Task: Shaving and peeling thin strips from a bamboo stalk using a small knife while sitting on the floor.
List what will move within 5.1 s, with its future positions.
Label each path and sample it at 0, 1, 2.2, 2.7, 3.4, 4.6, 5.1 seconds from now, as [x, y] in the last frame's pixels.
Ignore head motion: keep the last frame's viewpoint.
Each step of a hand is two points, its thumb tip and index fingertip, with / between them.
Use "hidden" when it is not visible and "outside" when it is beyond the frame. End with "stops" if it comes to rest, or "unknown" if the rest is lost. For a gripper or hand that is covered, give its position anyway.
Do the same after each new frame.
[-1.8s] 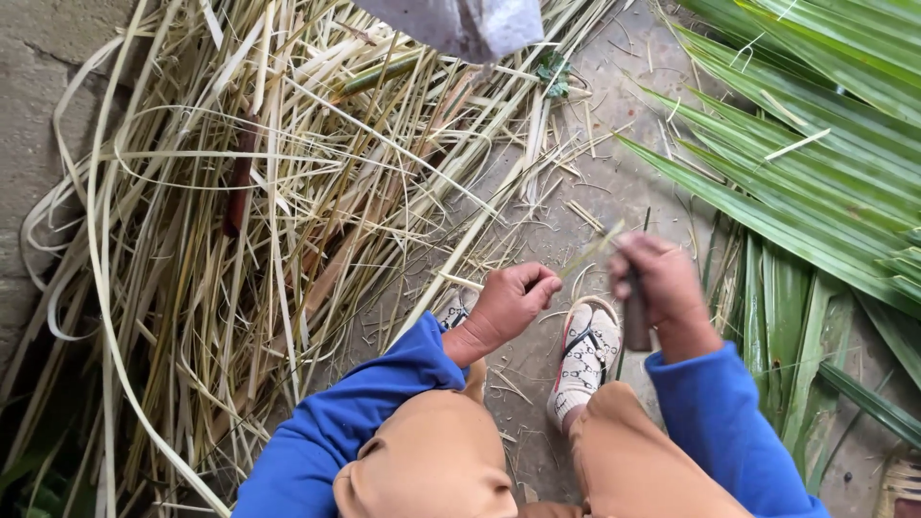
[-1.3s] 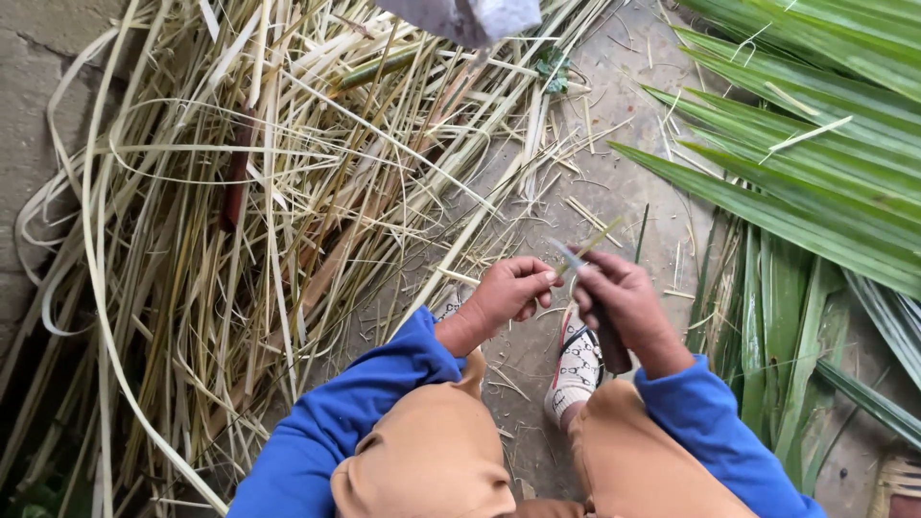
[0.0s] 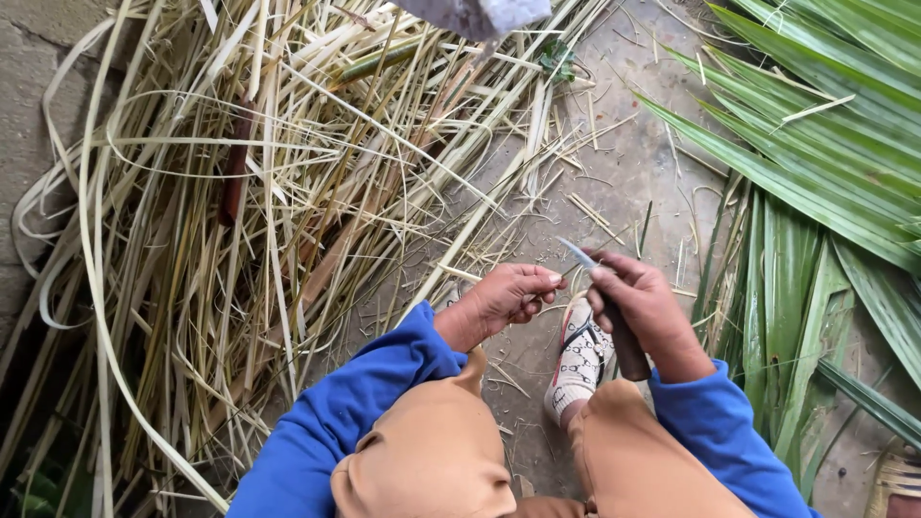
small wooden-handled knife: [612, 307] [733, 263] [601, 327] [637, 295] [654, 296] [662, 287] [657, 289]
thin green bamboo strip: [557, 279] [552, 282] [556, 243] [552, 267] [605, 277] [593, 267] [604, 278]
left hand: [555, 278]/[556, 281] [549, 284]/[552, 292] [581, 236]/[590, 212] [591, 223]/[601, 225] [628, 286]/[636, 271] [607, 262]/[613, 264] [614, 268]/[616, 276]
right hand: [599, 273]/[590, 249] [729, 218]/[723, 202] [584, 323]/[599, 285] [639, 307]/[638, 295] [640, 302]/[640, 319] [645, 296]/[660, 315] [639, 298]/[657, 309]

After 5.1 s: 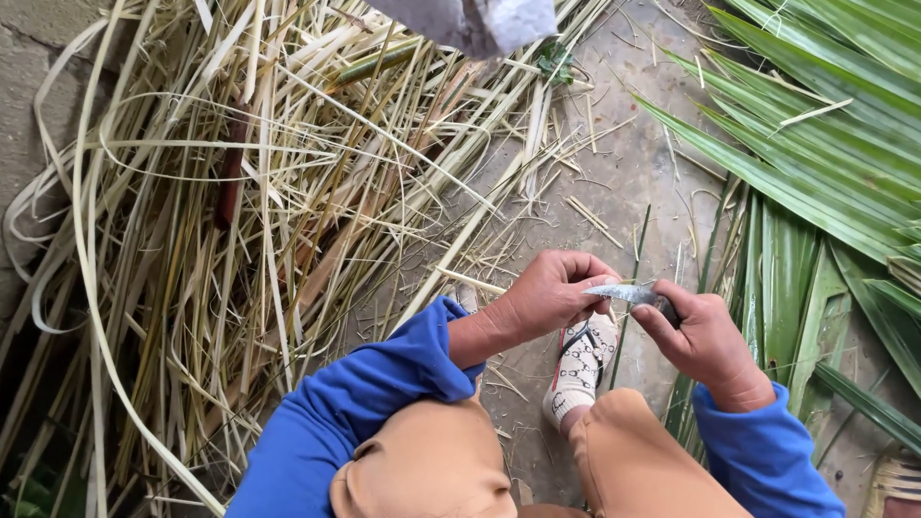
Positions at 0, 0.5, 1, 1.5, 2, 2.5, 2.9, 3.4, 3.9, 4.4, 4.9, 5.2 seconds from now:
small wooden-handled knife: [655, 301] [691, 295] [685, 310] [621, 315] [633, 321] [604, 309] [574, 318] [704, 261] [614, 313] [599, 299] [603, 257] [592, 258]
thin green bamboo strip: [602, 289] [605, 292] [592, 283] [587, 276] [580, 279] [540, 272] [550, 287] [534, 307] [520, 261] [549, 267] stops
left hand: [612, 279]/[614, 287] [617, 308]/[620, 314] [605, 274]/[611, 275] [594, 272]/[599, 278] [586, 261]/[590, 239] [538, 286]/[551, 287] [544, 293]/[557, 304] [544, 308]/[560, 323] [522, 264]/[525, 267] [549, 269]/[556, 251] stops
right hand: [637, 309]/[655, 320] [696, 272]/[699, 296] [681, 289]/[656, 278] [625, 294]/[606, 261] [637, 288]/[622, 249] [605, 285]/[594, 250] [567, 293]/[552, 269] [709, 225]/[690, 204] [598, 307]/[609, 303] [597, 278]/[586, 295] [581, 253]/[600, 274] [575, 265]/[590, 266]

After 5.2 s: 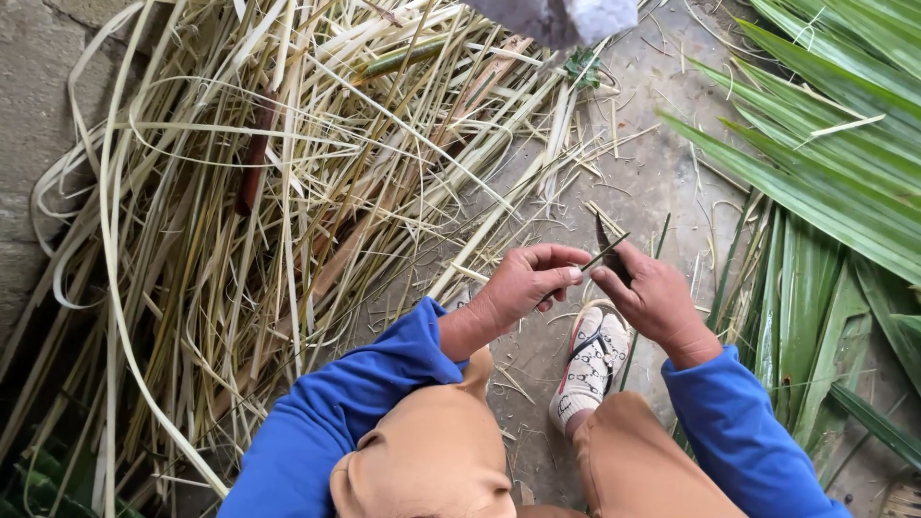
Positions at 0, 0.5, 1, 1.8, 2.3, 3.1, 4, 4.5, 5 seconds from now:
small wooden-handled knife: [614, 262] [637, 278] [627, 316] [644, 303] [617, 267] [617, 272] [610, 285] [608, 286] [599, 286]
thin green bamboo strip: [577, 273] [574, 272] [570, 268] [579, 272] [579, 277] [582, 283] [578, 294] stops
left hand: [575, 273]/[583, 255] [572, 270]/[580, 257] [568, 266]/[577, 254] [578, 271]/[584, 259] [578, 278]/[588, 261] [580, 284]/[593, 267] [573, 298]/[588, 283] [573, 299]/[586, 284] [567, 298]/[580, 282]
right hand: [598, 268]/[612, 269] [608, 277]/[631, 287] [631, 315]/[622, 307] [623, 274]/[624, 284] [591, 271]/[604, 280] [590, 279]/[615, 286] [584, 294]/[613, 294] stops

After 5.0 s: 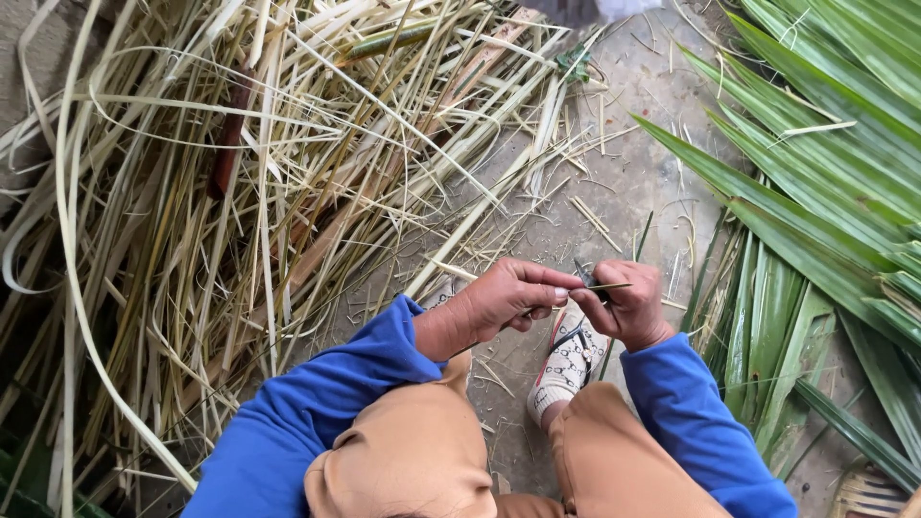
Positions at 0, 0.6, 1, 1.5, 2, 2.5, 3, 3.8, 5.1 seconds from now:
small wooden-handled knife: [596, 286] [596, 283] [598, 284] [591, 280] [620, 289] [625, 299] stops
thin green bamboo strip: [566, 291] [565, 284] [568, 289] [564, 281] [549, 254] [658, 213] [639, 221] [631, 209] [624, 223]
left hand: [560, 295]/[574, 280] [557, 292]/[572, 275] [562, 293]/[575, 278] [557, 286]/[569, 269] [561, 254]/[577, 232] [664, 214]/[684, 183] [642, 230]/[666, 206] [662, 162]/[664, 200] [642, 126]/[624, 189]
right hand: [573, 290]/[602, 294] [572, 283]/[600, 293] [571, 289]/[601, 292] [569, 280]/[597, 290] [600, 286]/[628, 264] [734, 202]/[723, 170] [710, 207]/[717, 189] [708, 216]/[723, 204] [633, 232]/[641, 220]

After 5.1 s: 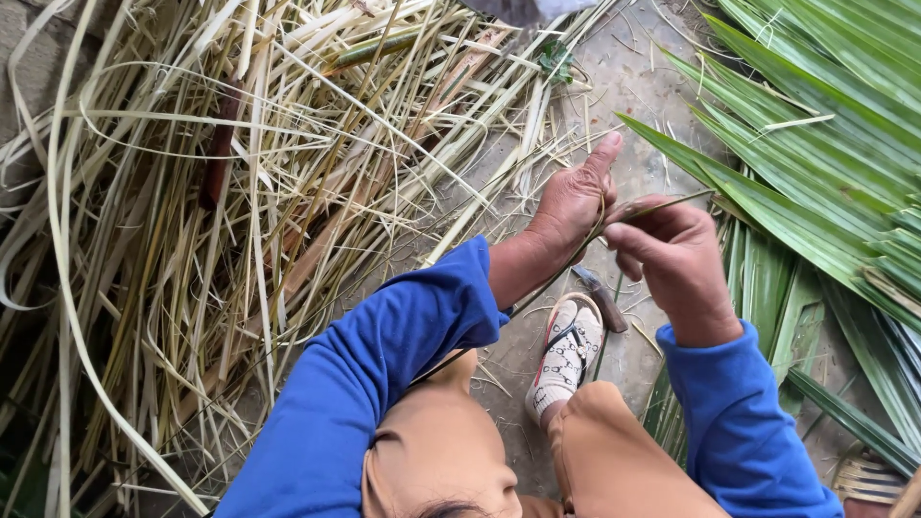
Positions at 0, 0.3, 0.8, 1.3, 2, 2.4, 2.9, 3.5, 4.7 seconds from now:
thin green bamboo strip: [600, 226] [577, 244] [595, 225] [551, 259] [559, 255] [607, 215] [557, 259] [580, 234] [564, 256]
left hand: [611, 132]/[599, 192] [598, 122]/[591, 183] [622, 158]/[621, 188] [615, 134]/[622, 175] [604, 123]/[606, 159] [630, 155]/[634, 185] [603, 125]/[611, 158] [612, 133]/[612, 172] [577, 128]/[587, 162]
right hand: [609, 234]/[616, 222] [575, 258]/[583, 250] [598, 230]/[604, 224] [547, 268]/[556, 259] [558, 262]/[568, 251] [611, 221]/[616, 216] [560, 265]/[567, 256] [584, 238]/[591, 229] [564, 262]/[568, 256]

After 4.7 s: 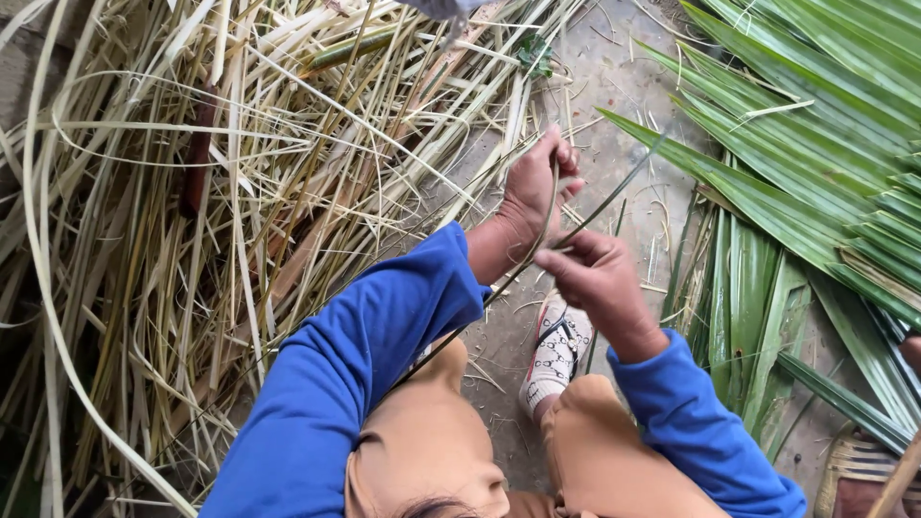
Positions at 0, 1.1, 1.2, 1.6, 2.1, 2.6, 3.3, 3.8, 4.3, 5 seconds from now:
thin green bamboo strip: [541, 250] [566, 228] [576, 222] [540, 249] [572, 226] [588, 214] [591, 216] [592, 220] [563, 247] [559, 245]
left hand: [549, 122]/[560, 156] [601, 146]/[600, 190] [605, 157]/[604, 197] [577, 129]/[583, 163] [589, 136]/[590, 176] [615, 148]/[611, 197] [620, 145]/[615, 190] [625, 150]/[622, 197] [598, 124]/[602, 163] [594, 124]/[601, 162]
right hand: [540, 256]/[544, 250] [563, 238]/[570, 231] [577, 223]/[583, 216] [542, 254]/[549, 246] [570, 232]/[579, 224] [594, 217]/[599, 214] [595, 217]/[602, 213] [582, 231]/[590, 222] [564, 249]/[570, 246] [561, 249]/[568, 243]

